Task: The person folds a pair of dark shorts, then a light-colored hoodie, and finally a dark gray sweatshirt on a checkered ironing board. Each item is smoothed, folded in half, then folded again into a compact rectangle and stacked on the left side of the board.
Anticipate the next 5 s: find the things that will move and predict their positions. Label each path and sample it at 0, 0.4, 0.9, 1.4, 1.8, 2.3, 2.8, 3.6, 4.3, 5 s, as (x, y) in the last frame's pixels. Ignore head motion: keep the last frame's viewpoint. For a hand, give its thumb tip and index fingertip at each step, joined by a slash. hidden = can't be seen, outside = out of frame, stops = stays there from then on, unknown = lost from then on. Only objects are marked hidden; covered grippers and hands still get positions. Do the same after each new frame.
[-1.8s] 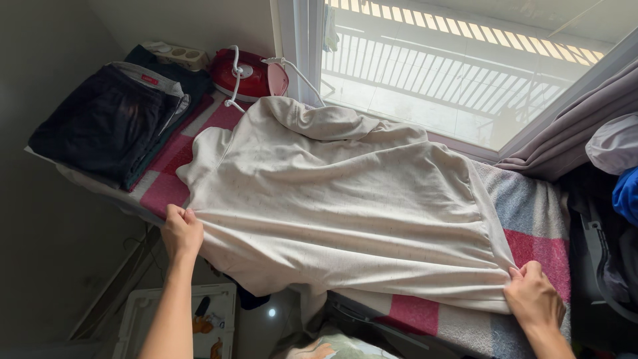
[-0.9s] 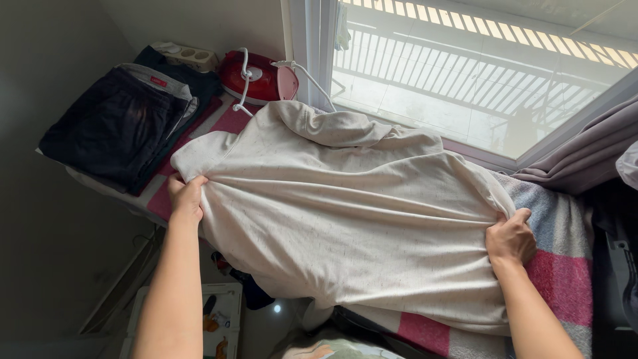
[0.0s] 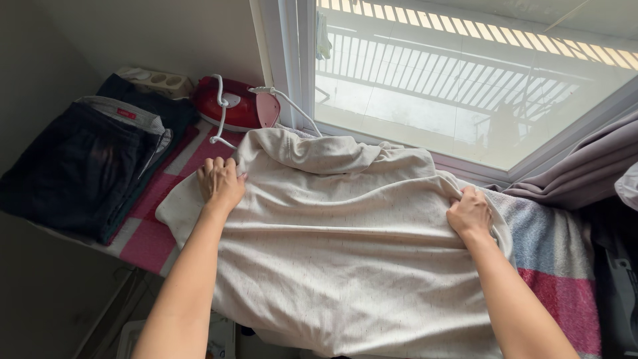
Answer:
light beige sweatshirt: (339, 244) (341, 243) (346, 238) (347, 245) (348, 249) (347, 243) (341, 247) (325, 247) (322, 259) (334, 250)
left hand: (244, 175)/(231, 166) (227, 159)/(216, 159) (346, 252)/(342, 220) (241, 251)/(220, 225) (370, 294)/(360, 257) (265, 266)/(238, 238) (304, 293)/(296, 258) (209, 294)/(215, 285) (175, 304)/(184, 294) (151, 315)/(135, 305)
right hand: (456, 203)/(465, 191) (488, 198)/(491, 194) (363, 248)/(365, 225) (472, 270)/(487, 244) (375, 298)/(380, 264) (469, 290)/(489, 265) (404, 312)/(418, 278) outside/(496, 341) outside/(505, 349) outside

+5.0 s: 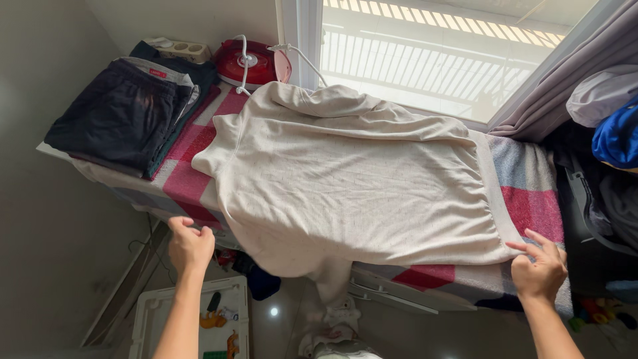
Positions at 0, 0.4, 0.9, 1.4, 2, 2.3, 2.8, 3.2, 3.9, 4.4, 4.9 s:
light beige sweatshirt: (354, 182) (357, 179) (355, 179) (364, 180) (357, 180) (360, 186) (355, 174) (354, 181) (352, 179) (353, 178) (356, 160)
left hand: (207, 229)/(193, 222) (353, 213)/(349, 186) (277, 193)/(264, 169) (369, 206)/(362, 180) (301, 182)/(294, 158) (265, 188)/(254, 166) (361, 218)/(355, 190) (268, 201)/(259, 177) (281, 242)/(270, 231) (264, 250)/(273, 250) (271, 128)/(272, 129)
right hand: (528, 259)/(511, 245) (357, 211)/(355, 191) (447, 206)/(455, 182) (395, 197)/(400, 173) (453, 191)/(462, 168) (477, 195)/(492, 177) (398, 221)/(402, 195) (471, 227)/(478, 203) (507, 267)/(503, 240) (516, 242)/(514, 230) (490, 174)/(500, 172)

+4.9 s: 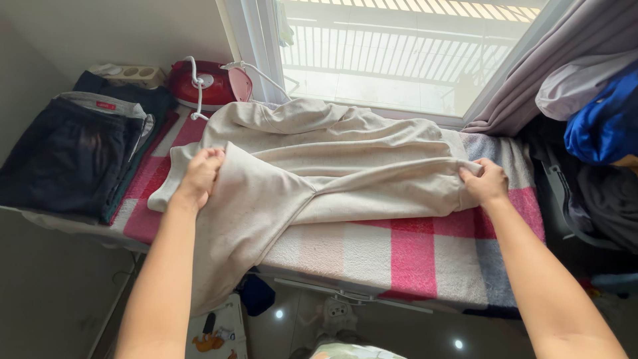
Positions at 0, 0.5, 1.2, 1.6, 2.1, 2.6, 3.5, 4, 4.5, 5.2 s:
light beige sweatshirt: (319, 172) (320, 175) (327, 170) (336, 168) (333, 166) (328, 168) (324, 162) (324, 162) (321, 162) (318, 164)
left hand: (223, 150)/(227, 149) (221, 238)/(204, 223) (192, 124)/(192, 126) (207, 179)/(190, 163) (192, 202)/(182, 204) (207, 209)/(190, 207) (206, 195)/(195, 199) (218, 197)/(206, 203) (214, 194)/(203, 199) (199, 197)/(193, 208)
right hand: (459, 170)/(470, 167) (456, 178)/(457, 172) (449, 177)/(444, 171) (446, 177)/(442, 175) (444, 173)/(444, 172) (457, 163)/(455, 167) (472, 164)/(479, 176) (466, 174)/(480, 170) (464, 174)/(471, 175) (470, 168)/(476, 171)

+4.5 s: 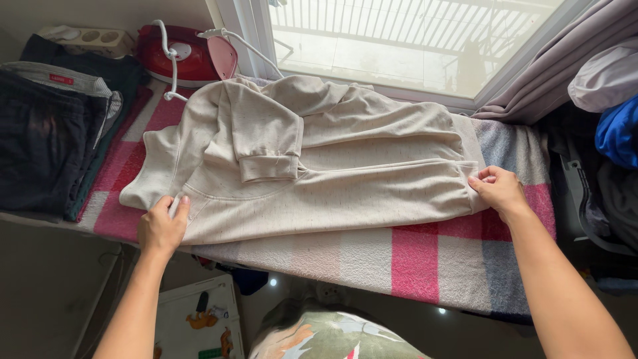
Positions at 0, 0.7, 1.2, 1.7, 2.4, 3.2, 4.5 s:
light beige sweatshirt: (311, 163) (307, 167) (304, 165) (299, 172) (296, 171) (304, 174) (303, 169)
left hand: (188, 199)/(176, 202) (168, 204)/(162, 216) (283, 212)/(263, 178) (175, 218)/(160, 191) (193, 220)/(183, 192) (193, 218)/(179, 191) (177, 222)/(184, 220)
right hand: (470, 180)/(477, 180) (478, 175)/(484, 177) (304, 213)/(303, 188) (412, 203)/(428, 176) (396, 201)/(410, 176) (287, 147)/(293, 146) (452, 145)/(466, 136)

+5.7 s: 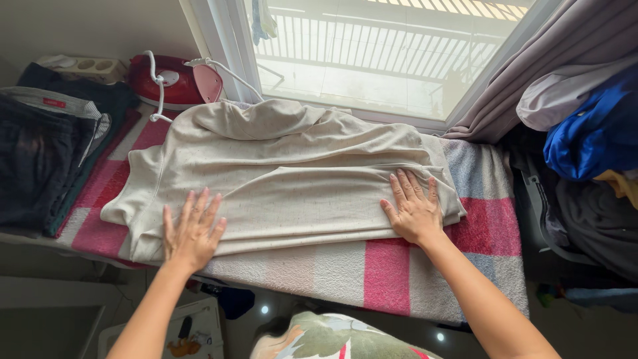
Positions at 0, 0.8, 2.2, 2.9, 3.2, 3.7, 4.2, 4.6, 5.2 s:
light beige sweatshirt: (291, 182) (294, 176) (283, 179) (290, 181) (291, 187) (292, 179) (295, 172) (298, 167) (298, 166)
left hand: (226, 221)/(219, 193) (211, 207)/(185, 209) (202, 212)/(194, 187) (215, 143)/(206, 121) (244, 120)/(235, 96) (207, 69)/(208, 81) (220, 101)/(204, 91) (191, 65)/(190, 66) (180, 77)/(180, 75)
right hand: (384, 203)/(394, 175) (423, 181)/(432, 169) (383, 198)/(388, 170) (413, 138)/(426, 134) (412, 128)/(424, 137) (406, 135)/(407, 135) (434, 107)/(433, 98) (442, 105)/(442, 107) (448, 108)/(451, 105)

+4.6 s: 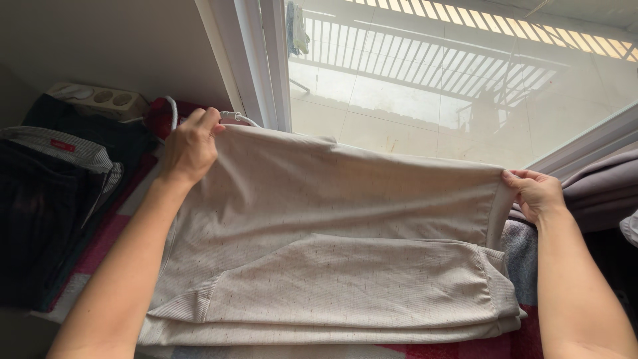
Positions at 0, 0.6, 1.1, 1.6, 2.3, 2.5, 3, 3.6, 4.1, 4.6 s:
light beige sweatshirt: (329, 239) (330, 241) (320, 262) (312, 257) (304, 272) (312, 271) (327, 268) stops
left hand: (215, 123)/(215, 124) (202, 135)/(202, 132) (203, 251)/(199, 245) (202, 254)/(198, 250) (202, 255)/(201, 250) (192, 255)/(199, 245) (203, 212)/(189, 206) (159, 206)/(148, 196) (161, 206)/(157, 197) (169, 194)/(152, 187)
right hand: (505, 172)/(504, 172) (515, 180)/(519, 178) (498, 237)/(509, 249) (455, 224)/(468, 198) (302, 259)/(294, 255) (333, 299)/(321, 302) (483, 214)/(512, 224) (477, 226)/(494, 216) (506, 203)/(506, 206) (505, 210)/(507, 221)

